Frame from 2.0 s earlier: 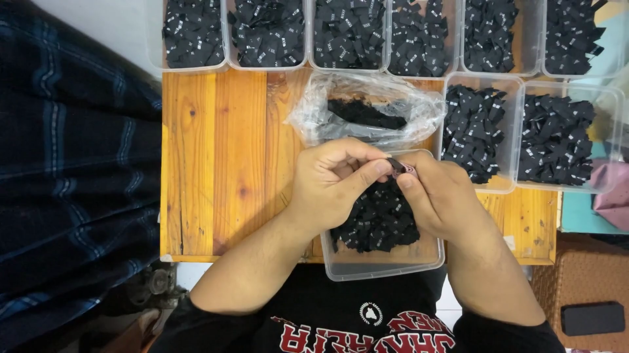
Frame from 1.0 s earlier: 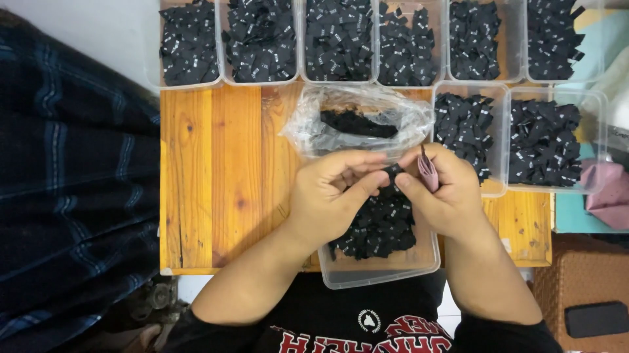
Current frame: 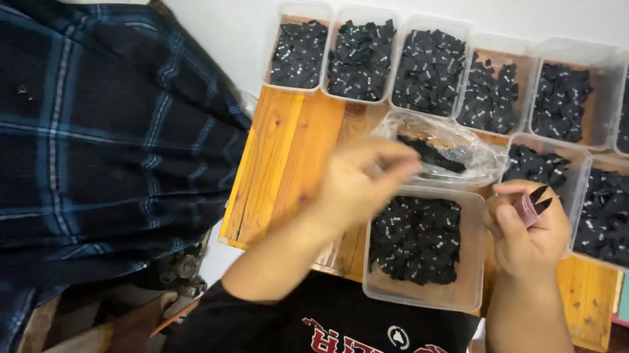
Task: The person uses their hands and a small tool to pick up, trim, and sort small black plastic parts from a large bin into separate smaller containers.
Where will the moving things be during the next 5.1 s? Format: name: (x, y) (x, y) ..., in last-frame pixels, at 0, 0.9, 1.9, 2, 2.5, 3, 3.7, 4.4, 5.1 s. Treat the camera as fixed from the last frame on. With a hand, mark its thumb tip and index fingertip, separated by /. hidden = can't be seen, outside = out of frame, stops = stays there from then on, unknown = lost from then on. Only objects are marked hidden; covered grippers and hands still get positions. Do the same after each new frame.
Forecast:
pink thread snips: (531, 206) (469, 198) (455, 204) (454, 207) (479, 224) (476, 222) (456, 219) (432, 220) (420, 240)
left hand: (417, 170)/(416, 159) (379, 136)/(386, 119) (430, 204)/(432, 173) (432, 202)/(434, 174) (408, 217)/(404, 211) (396, 216)/(398, 216) (399, 209)/(409, 201) (392, 266)/(390, 267) (393, 270)/(388, 274)
right hand: (504, 206)/(499, 193) (454, 202)/(473, 171) (445, 215)/(466, 177) (444, 216)/(467, 179) (462, 221)/(484, 195) (456, 217)/(482, 187) (429, 220)/(448, 192) (433, 218)/(434, 215) (415, 236)/(415, 231)

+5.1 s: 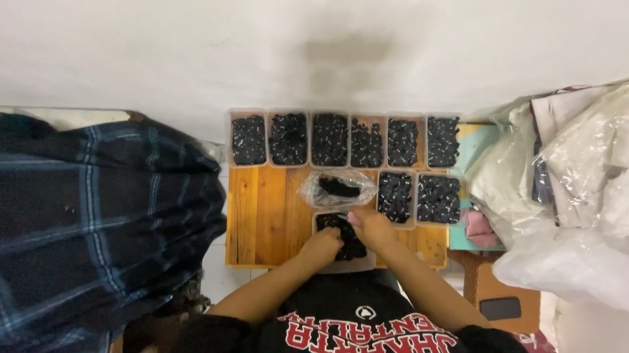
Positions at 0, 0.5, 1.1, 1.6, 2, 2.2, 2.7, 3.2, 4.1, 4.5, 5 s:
pink thread snips: (353, 218) (362, 221) (373, 219) (373, 232) (379, 220) (381, 222) (387, 220) (387, 225) (395, 221) stops
small black label: hidden (346, 227) (350, 219) (349, 220) (355, 226) (355, 226) (357, 226) (357, 229) (362, 229) stops
left hand: (340, 243)/(337, 246) (346, 231)/(343, 227) (345, 220)/(346, 215) (348, 224)/(347, 214) (354, 230)/(348, 214) (354, 232)/(349, 217) (348, 226)/(353, 218) (356, 236)/(354, 223) (347, 231)/(357, 223) (351, 233)/(358, 223) (354, 236)/(358, 225)
right hand: (348, 216)/(349, 211) (346, 220)/(348, 223) (356, 222)/(356, 221) (352, 223)/(352, 218) (361, 223)/(354, 215) (358, 223)/(357, 218) (363, 223)/(366, 220) (362, 227)/(363, 225) (369, 225)/(371, 232) stops

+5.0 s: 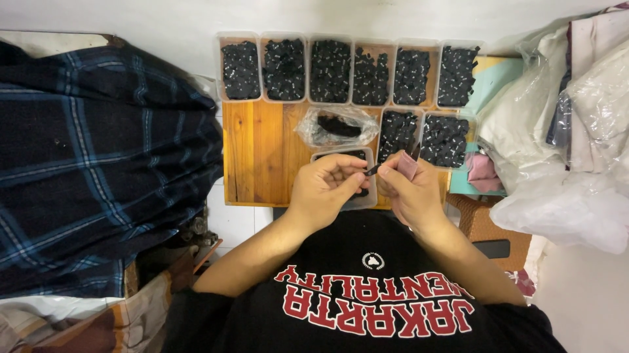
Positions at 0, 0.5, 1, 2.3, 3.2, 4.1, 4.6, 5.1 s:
pink thread snips: (408, 164) (406, 162) (397, 158) (377, 131) (352, 102) (400, 168) (392, 169) (386, 166)
left hand: (363, 176)/(367, 164) (365, 177)/(367, 159) (361, 172)/(365, 158) (342, 158)/(339, 148) (326, 194)/(329, 187) (347, 177)/(346, 180) (354, 179)/(357, 172) (358, 165)/(355, 155)
right hand: (380, 170)/(382, 175) (378, 167)/(379, 174) (376, 163)/(379, 174) (361, 137)/(364, 142) (340, 103)/(339, 101) (389, 165)/(386, 164) (379, 169)/(379, 166) (366, 171)/(368, 167)

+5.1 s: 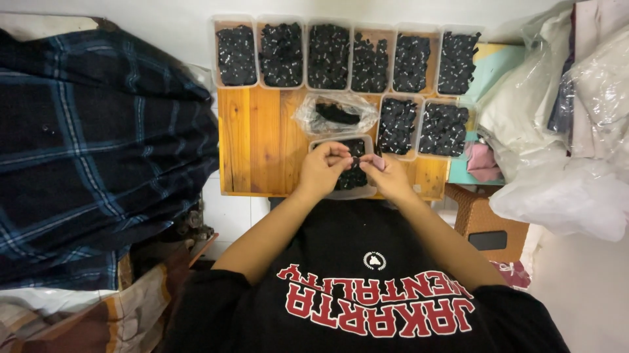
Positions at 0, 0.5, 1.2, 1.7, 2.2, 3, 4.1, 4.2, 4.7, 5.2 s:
pink thread snips: (378, 161) (380, 158) (388, 154) (390, 152) (396, 158) (418, 153) (414, 141) (414, 140) (454, 143) (518, 148)
small black label: (356, 160) (357, 160) (362, 151) (360, 150) (365, 152) (390, 147) (387, 136) (387, 136) (423, 132) hidden
left hand: (350, 160)/(347, 150) (354, 162)/(350, 151) (348, 144)/(355, 143) (356, 154)/(355, 140) (363, 153)/(362, 140) (312, 140)/(312, 131) (291, 164)/(292, 157) (293, 165)/(295, 158) (290, 161)/(290, 156) (295, 153)/(295, 148)
right hand: (359, 166)/(360, 162) (361, 160)/(363, 159) (367, 151)/(366, 146) (373, 152)/(367, 142) (370, 158)/(371, 155) (392, 150)/(392, 148) (390, 139)/(391, 137) (389, 138)/(389, 137) (427, 137)/(427, 135) (500, 133)/(496, 137)

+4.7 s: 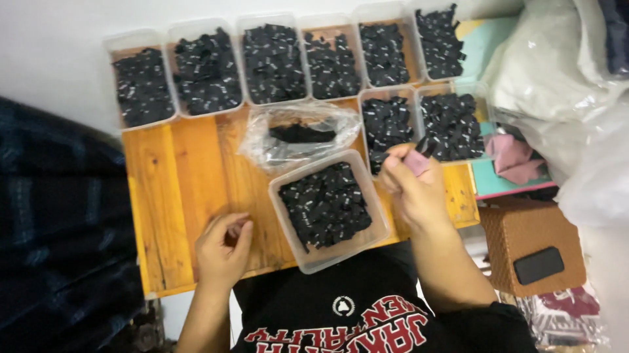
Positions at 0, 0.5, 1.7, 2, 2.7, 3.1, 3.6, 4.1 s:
pink thread snips: (419, 158) (485, 150) (364, 121) (343, 106) (365, 174) (297, 197) (295, 199) (317, 188)
clear plastic bag with black scraps: (301, 134) (301, 134) (285, 141) (289, 131) stops
left hand: (247, 221)/(246, 216) (252, 212)/(250, 206) (249, 162)/(228, 147) (267, 158)/(251, 138) (277, 181)/(274, 183) (260, 184)/(258, 179) (274, 190)/(273, 177) (262, 188)/(262, 184)
right hand: (389, 159)/(388, 157) (462, 140)/(459, 145) (350, 128)/(349, 114) (331, 126)/(336, 96) (345, 174)/(334, 167) (294, 206)/(294, 199) (292, 203)/(293, 196) (301, 201)/(298, 194)

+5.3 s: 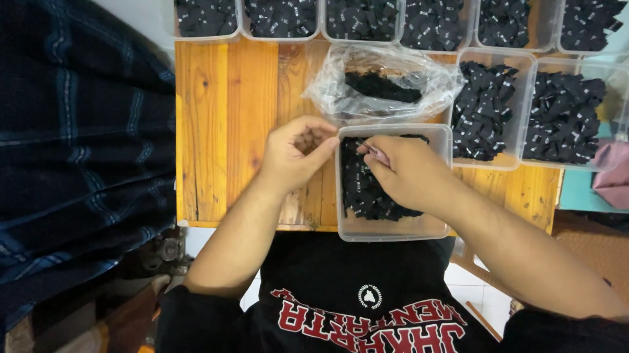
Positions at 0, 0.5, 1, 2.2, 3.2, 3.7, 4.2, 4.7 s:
pink thread snips: (376, 154) (363, 158) (356, 156) (438, 166) (487, 154) (463, 105) (489, 97) (473, 105)
small black label: hidden hidden hidden (387, 164) (421, 147) (411, 108) (433, 95) (423, 105)
left hand: (335, 139)/(334, 127) (337, 137)/(338, 125) (335, 134)/(337, 125) (384, 172)/(385, 154) (409, 152)/(411, 139) (421, 123)/(414, 81) (415, 105)/(406, 87) (418, 107)/(416, 103)
right hand: (365, 154)/(362, 149) (343, 160)/(343, 147) (348, 160)/(350, 158) (397, 167)/(396, 158) (444, 149)/(435, 143) (412, 109)/(416, 108) (446, 91)/(446, 95) (434, 104)/(434, 108)

